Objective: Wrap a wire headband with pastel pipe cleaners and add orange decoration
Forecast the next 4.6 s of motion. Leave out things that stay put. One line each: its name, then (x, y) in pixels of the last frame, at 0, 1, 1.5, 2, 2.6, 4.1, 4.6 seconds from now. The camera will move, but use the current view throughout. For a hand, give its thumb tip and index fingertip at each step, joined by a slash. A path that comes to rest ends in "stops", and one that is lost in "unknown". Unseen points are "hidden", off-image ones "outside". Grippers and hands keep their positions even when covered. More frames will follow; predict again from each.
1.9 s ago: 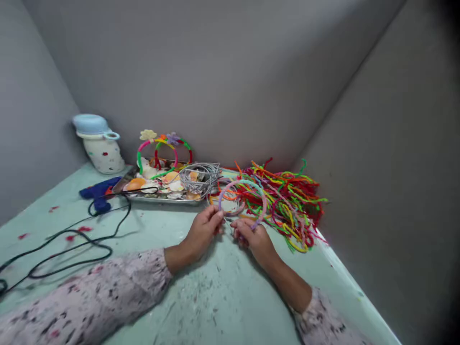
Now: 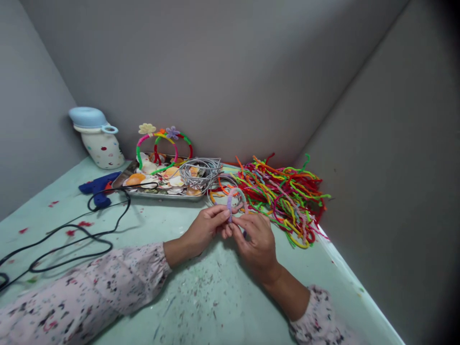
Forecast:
pastel-wrapped wire headband: (239, 191) (249, 201) (252, 201) (243, 208) (237, 207) (239, 221) (239, 221)
left hand: (232, 214)/(235, 218) (224, 206)/(228, 209) (225, 207)/(226, 208) (221, 206)/(220, 200) (221, 206)/(223, 206) (223, 210)/(223, 209) (223, 209)/(223, 209)
right hand: (236, 227)/(231, 220) (257, 205)/(257, 200) (260, 205)/(257, 204) (250, 210)/(246, 208) (253, 209)/(249, 208) (267, 199)/(266, 195) (276, 186)/(277, 188)

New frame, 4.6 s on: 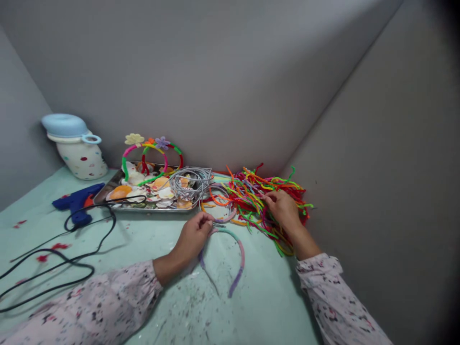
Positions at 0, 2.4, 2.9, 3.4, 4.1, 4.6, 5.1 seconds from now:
light pink pipe cleaner: hidden (304, 210) (256, 247) (254, 289) (243, 290) (248, 287) (249, 289)
left hand: (214, 222)/(214, 221) (208, 213)/(213, 218) (212, 214)/(213, 216) (221, 223)/(223, 217) (222, 224)/(223, 225) (220, 223)/(218, 230) (221, 225)/(220, 234)
right hand: (265, 196)/(265, 197) (311, 190)/(309, 194) (259, 215)/(256, 219) (229, 244)/(228, 247) (227, 248)/(229, 256) (231, 250)/(236, 260) (231, 253)/(236, 263)

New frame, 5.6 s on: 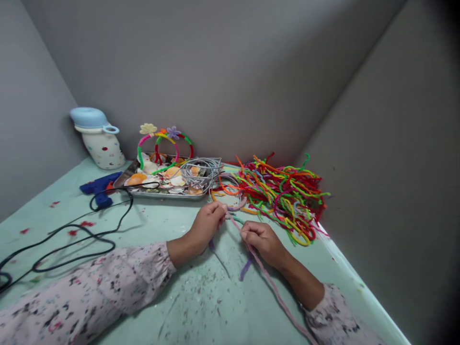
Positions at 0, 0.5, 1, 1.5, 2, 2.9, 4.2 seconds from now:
light pink pipe cleaner: (264, 272) (260, 259) (246, 224) (251, 227) (256, 231) (255, 228) (265, 226)
left hand: (228, 205)/(224, 217) (231, 205)/(232, 211) (251, 235)/(249, 233) (252, 235)/(248, 245) (256, 235)/(259, 248) (251, 228)/(258, 241) (254, 238)/(257, 246)
right hand: (243, 234)/(248, 244) (254, 213)/(253, 222) (266, 204)/(264, 209) (289, 195)/(283, 198) (292, 193)/(286, 200) (280, 197)/(273, 204) (282, 200)/(275, 207)

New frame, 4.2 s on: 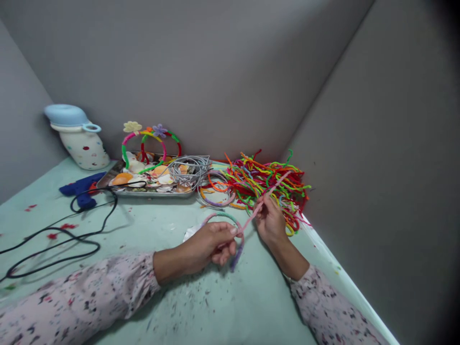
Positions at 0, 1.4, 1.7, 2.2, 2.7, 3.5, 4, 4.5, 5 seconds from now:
light pink pipe cleaner: (250, 219) (257, 217) (260, 215) (262, 207) (264, 214) (272, 219) (276, 225) (277, 217) (199, 160)
left hand: (239, 231)/(242, 239) (239, 240)/(240, 255) (240, 238)/(245, 249) (240, 237)/(239, 242) (247, 251)/(248, 260) (249, 256)/(247, 271) (252, 266)/(244, 271) (244, 247)/(239, 255) (215, 204)/(217, 203)
right hand: (266, 195)/(260, 201) (280, 190)/(272, 197) (281, 188)/(272, 197) (282, 187)/(271, 196) (277, 188)/(268, 197) (296, 184)/(294, 191) (304, 184)/(306, 191) (315, 183)/(312, 190) (209, 251)/(216, 244)

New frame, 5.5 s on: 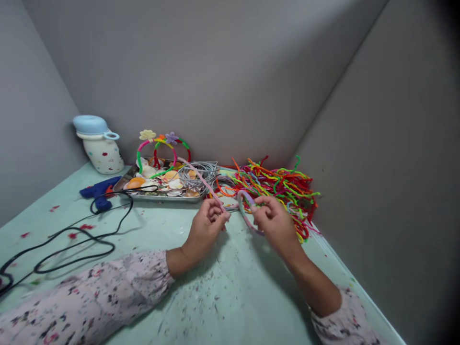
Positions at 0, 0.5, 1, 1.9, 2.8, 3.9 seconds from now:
pastel-wrapped wire headband: (246, 219) (249, 232) (251, 253) (255, 233) (224, 278) (222, 296)
light pink pipe cleaner: (204, 182) (232, 184) (272, 206) (293, 197) (278, 207) (274, 208)
left hand: (230, 213)/(224, 208) (233, 223)/(238, 223) (227, 225)/(240, 221) (230, 250)/(237, 251) (237, 220)/(233, 227) (238, 230)/(235, 236)
right hand: (254, 209)/(255, 205) (258, 209)/(253, 214) (250, 212)/(243, 214) (264, 205)/(261, 212) (248, 214)/(246, 217) (243, 219)/(243, 223)

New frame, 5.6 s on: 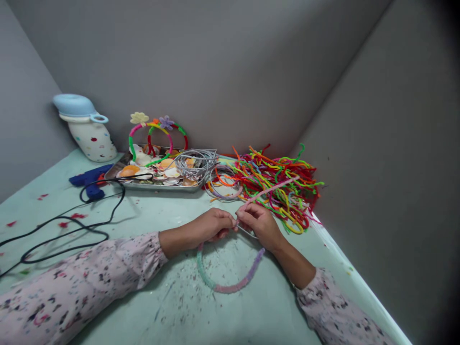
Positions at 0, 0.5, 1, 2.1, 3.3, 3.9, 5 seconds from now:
light pink pipe cleaner: (269, 190) (279, 190) (289, 189) (268, 199) (265, 187) (269, 190) (266, 187)
left hand: (236, 223)/(235, 232) (236, 222)/(235, 230) (236, 219)/(233, 227) (232, 217)/(232, 223) stops

